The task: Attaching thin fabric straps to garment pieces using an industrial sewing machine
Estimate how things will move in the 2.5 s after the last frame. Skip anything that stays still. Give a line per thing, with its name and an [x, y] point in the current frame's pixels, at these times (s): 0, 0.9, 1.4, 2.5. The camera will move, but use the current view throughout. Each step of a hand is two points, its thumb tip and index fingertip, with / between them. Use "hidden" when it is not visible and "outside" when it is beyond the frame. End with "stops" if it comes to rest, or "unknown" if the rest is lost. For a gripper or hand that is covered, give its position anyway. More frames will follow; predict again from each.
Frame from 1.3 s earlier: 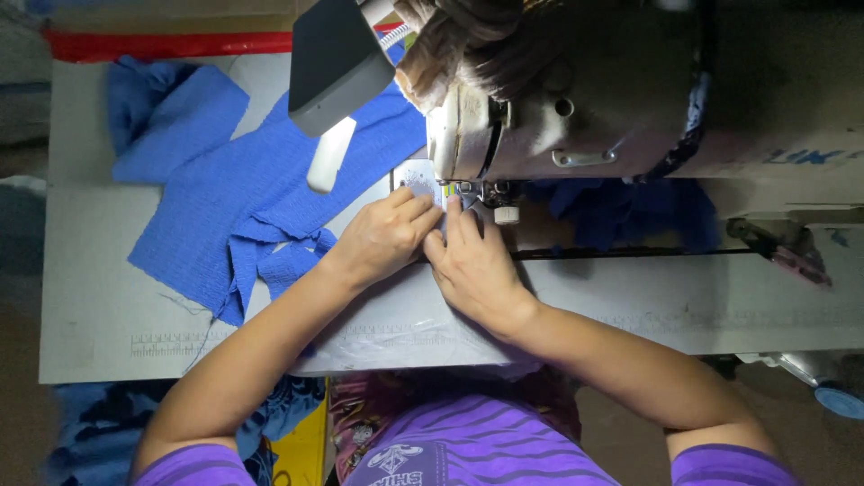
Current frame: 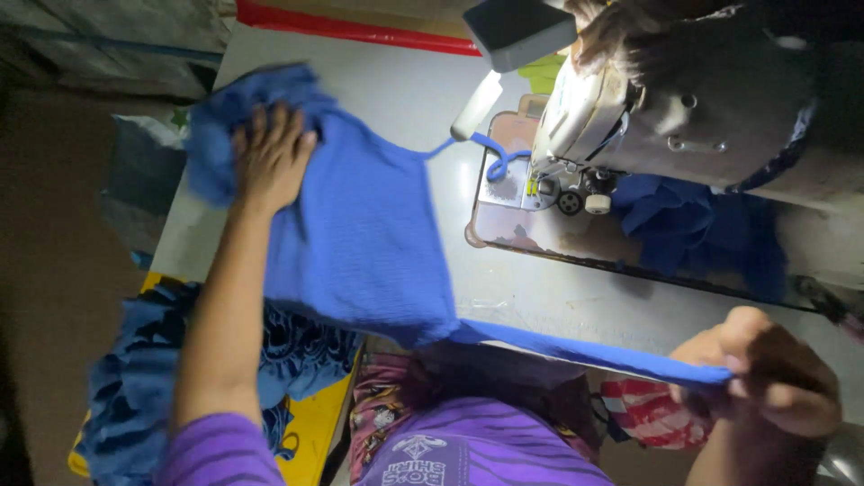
blue garment piece with straps: [362, 229] [354, 246] [374, 243] [360, 261]
blue ruffled fabric piece: [229, 119] [258, 85] stops
left hand: [307, 135]/[297, 107] [505, 258]/[500, 276] [487, 188]/[485, 175] [476, 212]/[479, 200]
right hand: [740, 383]/[734, 366] [551, 298]/[559, 256] [477, 348]/[479, 313] [498, 311]/[500, 304]

